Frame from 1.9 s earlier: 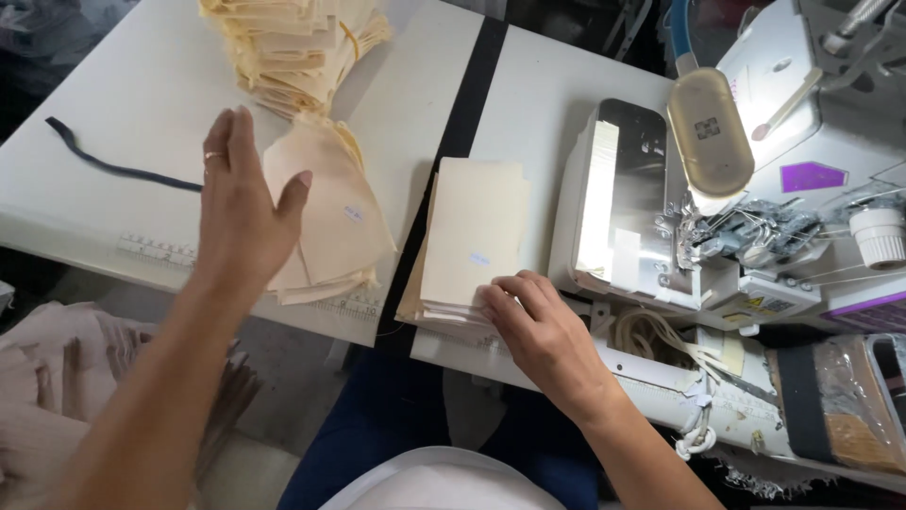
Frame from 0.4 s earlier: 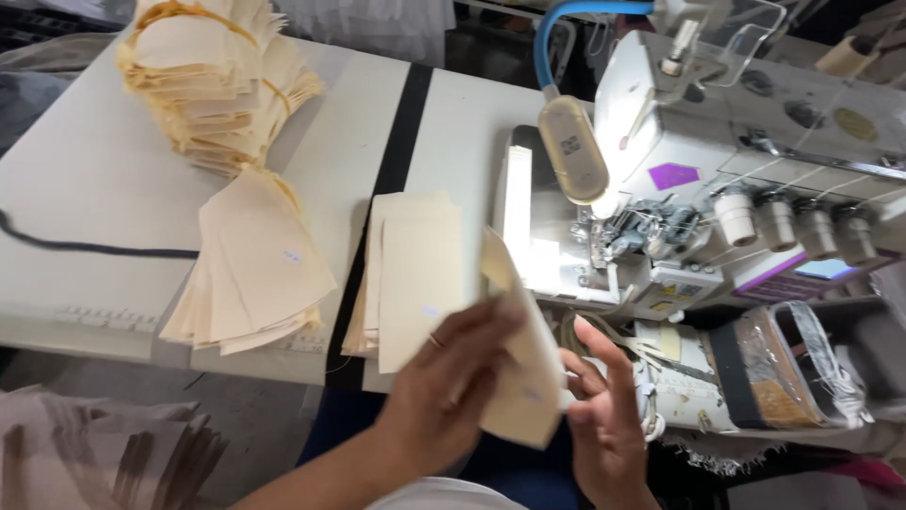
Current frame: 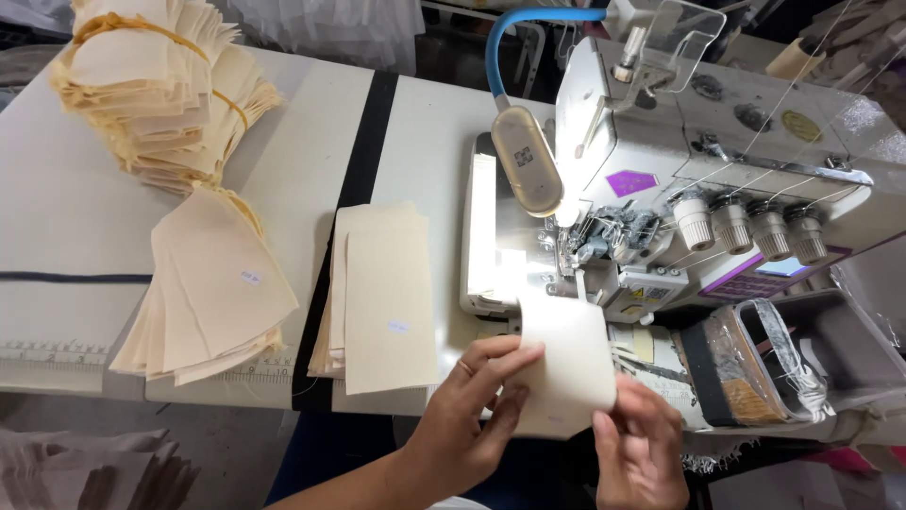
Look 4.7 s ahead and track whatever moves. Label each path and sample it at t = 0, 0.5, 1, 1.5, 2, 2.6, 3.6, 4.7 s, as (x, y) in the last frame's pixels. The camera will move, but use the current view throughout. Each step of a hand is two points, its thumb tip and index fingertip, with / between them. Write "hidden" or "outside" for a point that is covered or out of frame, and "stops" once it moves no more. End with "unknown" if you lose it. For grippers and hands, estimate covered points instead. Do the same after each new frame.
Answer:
cream fabric piece with sticker: (563, 366) (540, 352) (539, 341) (541, 350) (543, 358) (545, 354) (531, 280) (506, 206)
left hand: (518, 398)/(540, 356) (508, 372)/(513, 325) (517, 359)/(510, 302) (513, 360)/(505, 301) (508, 357)/(506, 302) (528, 371)/(535, 320) (532, 356)/(539, 308) (504, 146)/(502, 140)
right hand: (600, 424)/(623, 397) (574, 393)/(576, 375) (579, 370)/(580, 354) (570, 393)/(599, 340) (568, 405)/(566, 372) (567, 404)/(564, 373) (567, 345)/(580, 321) (545, 355)/(542, 342)

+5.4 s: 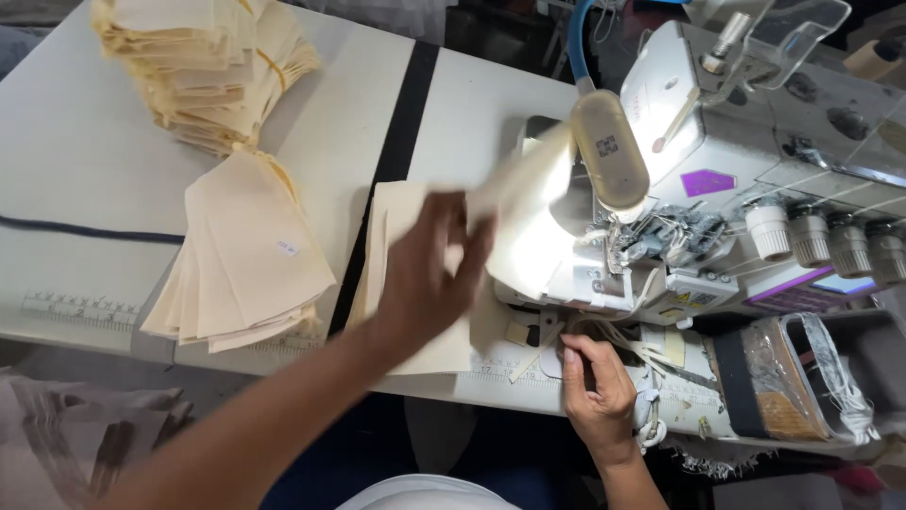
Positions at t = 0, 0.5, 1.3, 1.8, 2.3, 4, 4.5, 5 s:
cream fabric piece with sticker: (527, 213) (676, 373) (251, 241) (247, 247) (141, 257) (244, 257) stops
cream fabric piece with sticker: (432, 347) (432, 347) (432, 347) (425, 276) stops
left hand: (488, 228)/(482, 216) (668, 423)/(690, 412) (219, 208)/(213, 198) (220, 223)/(176, 172) (76, 265)/(9, 222) unknown
right hand: (570, 353)/(567, 341) (603, 491)/(603, 475) (451, 386)/(448, 360) (446, 355)/(436, 341) (308, 258)/(316, 215) (598, 453)/(583, 431) (600, 446)/(589, 429) (520, 381)/(515, 356)

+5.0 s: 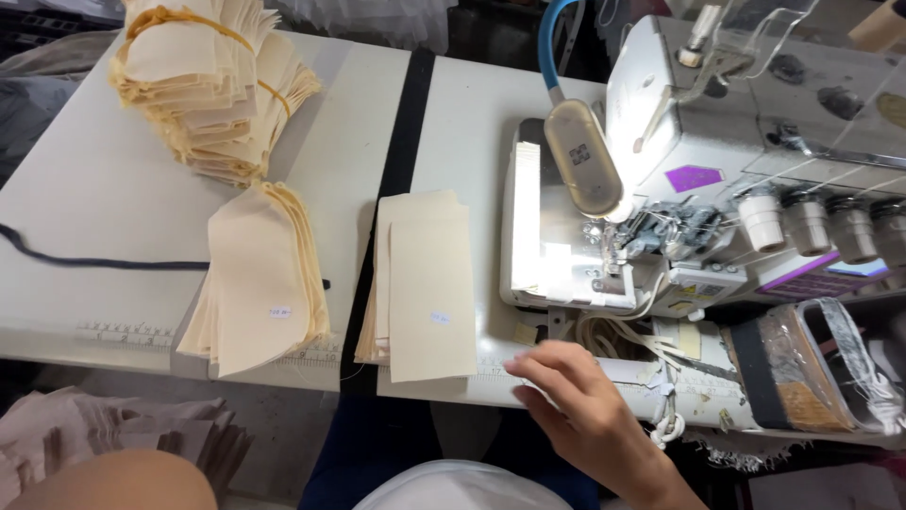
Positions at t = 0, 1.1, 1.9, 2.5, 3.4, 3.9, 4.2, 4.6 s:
cream fabric piece with sticker: (430, 297) (466, 326) (584, 361) (576, 332) (569, 273) (568, 248) (566, 233) (535, 188)
left hand: outside/(347, 422) (445, 343)/(444, 293) (566, 331)/(562, 286) (556, 314)/(554, 273) (583, 347)/(581, 301) (582, 345)/(581, 298) (578, 313)/(573, 275) (531, 129)/(540, 132)
right hand: (519, 389)/(512, 365) (539, 410)/(524, 351) (613, 385)/(611, 344) (588, 407)/(599, 358) (602, 361)/(612, 326) (604, 336)/(615, 300) (604, 352)/(606, 321) (582, 360)/(571, 343)

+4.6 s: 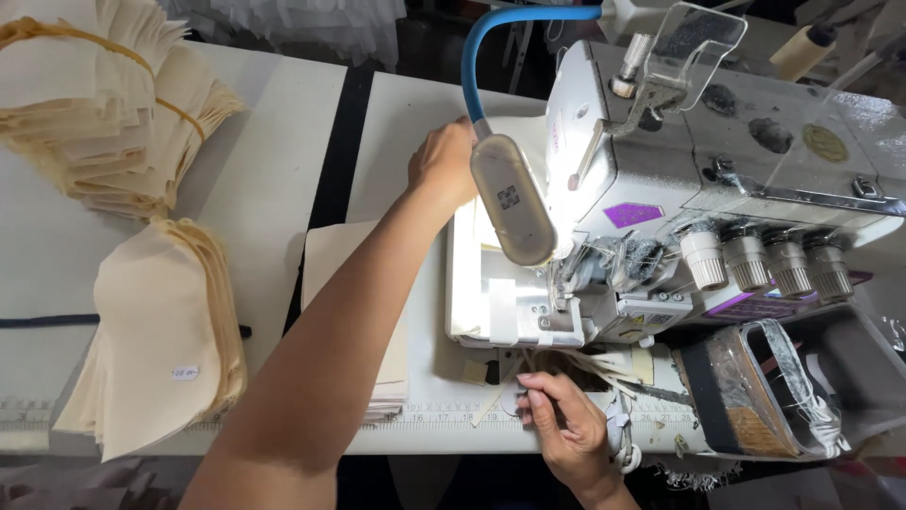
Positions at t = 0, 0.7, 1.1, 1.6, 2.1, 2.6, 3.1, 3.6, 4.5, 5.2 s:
cream fabric piece with sticker: (478, 213) (221, 224) (143, 338) stops
cream fabric piece with sticker: (333, 262) (333, 262) (324, 319) (431, 449) (532, 418) (527, 403) (527, 364) (514, 314) (490, 253) (439, 109)
left hand: (470, 152)/(480, 155) (173, 203)/(164, 215) (196, 339)/(183, 316) (414, 442)/(426, 385) (499, 395)/(494, 335) (496, 374)/(496, 325) (516, 398)/(524, 354) (520, 390)/(521, 348) (514, 324)/(513, 298) (399, 80)/(392, 87)
right hand: (533, 398)/(521, 381) (412, 403)/(402, 375) (372, 372)/(366, 364) (523, 493)/(527, 399) (555, 450)/(585, 373) (552, 442)/(578, 378) (554, 417)/(562, 372) (552, 390)/(564, 351) (543, 390)/(542, 363) (528, 394)/(518, 381)

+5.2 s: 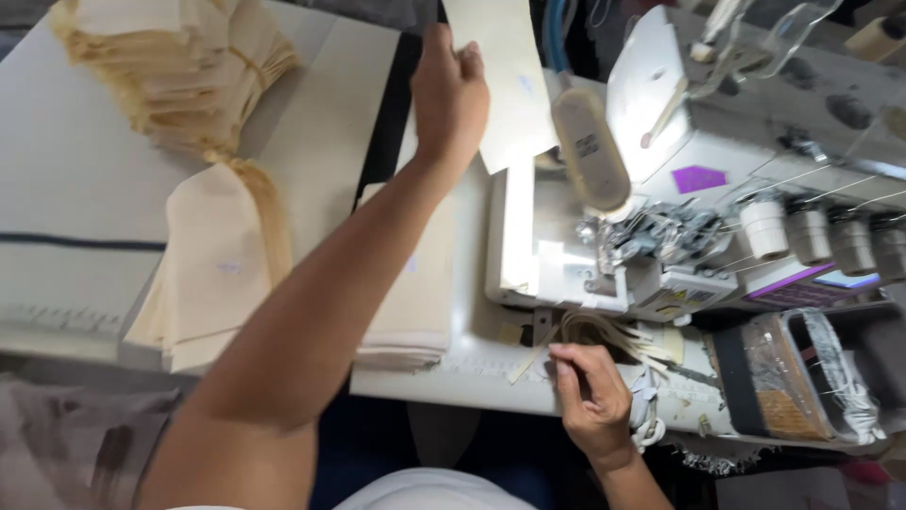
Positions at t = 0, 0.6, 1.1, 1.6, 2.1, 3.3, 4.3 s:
cream fabric piece with sticker: (503, 78) (219, 245) (214, 258) stops
cream fabric piece with sticker: (420, 290) (420, 290) (397, 264) (421, 344) (573, 390) (569, 323) (553, 248)
left hand: (468, 45)/(460, 53) (216, 254)/(133, 191) (353, 316)/(330, 275) (402, 314)/(379, 255) (546, 386)/(559, 322) (577, 373)/(575, 322) (577, 346)/(570, 292)
right hand: (563, 362)/(555, 349) (422, 328)/(413, 320) (421, 324)/(418, 316) (467, 422)/(457, 406) (597, 427)/(664, 355) (593, 387)/(604, 343) (600, 345)/(609, 310)

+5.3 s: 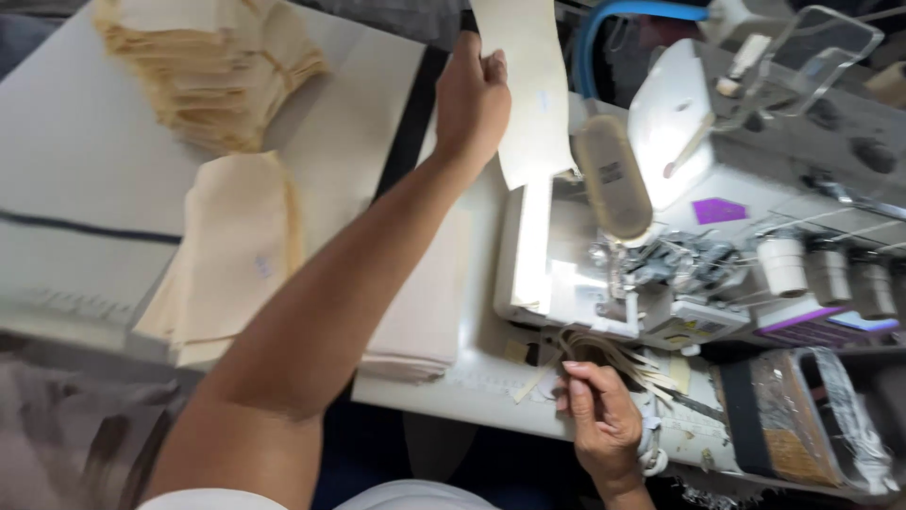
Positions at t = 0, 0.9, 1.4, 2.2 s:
cream fabric piece with sticker: (524, 85) (230, 254) (206, 246) (146, 209)
stack of cream fabric pieces: (229, 255) (229, 255) (206, 251) (152, 214)
left hand: (496, 53)/(486, 71) (166, 252)/(160, 240) (194, 236)/(195, 239) (152, 235)/(113, 167)
right hand: (578, 382)/(568, 368) (254, 259)/(307, 219) (174, 264)/(269, 217) (234, 273)/(300, 214)

